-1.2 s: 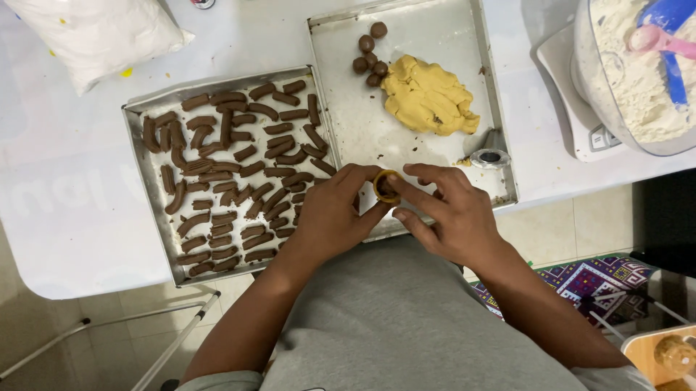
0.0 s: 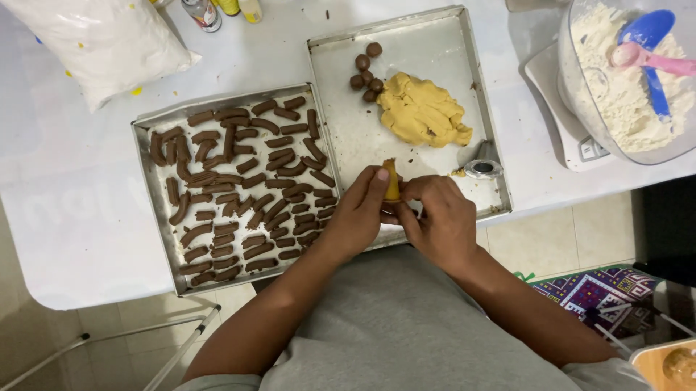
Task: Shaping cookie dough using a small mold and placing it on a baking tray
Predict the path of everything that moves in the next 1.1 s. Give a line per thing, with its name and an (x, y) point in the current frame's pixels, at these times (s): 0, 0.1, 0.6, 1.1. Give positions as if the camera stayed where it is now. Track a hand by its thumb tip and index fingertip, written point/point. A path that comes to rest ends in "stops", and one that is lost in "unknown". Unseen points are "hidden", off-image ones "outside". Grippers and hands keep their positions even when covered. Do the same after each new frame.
left hand: (387, 169)/(400, 173) (386, 171)/(398, 179) (392, 176)/(405, 192) (387, 178)/(401, 193)
right hand: (402, 195)/(404, 197) (406, 193)/(407, 194) (414, 196)/(417, 203) (409, 192)/(411, 199)

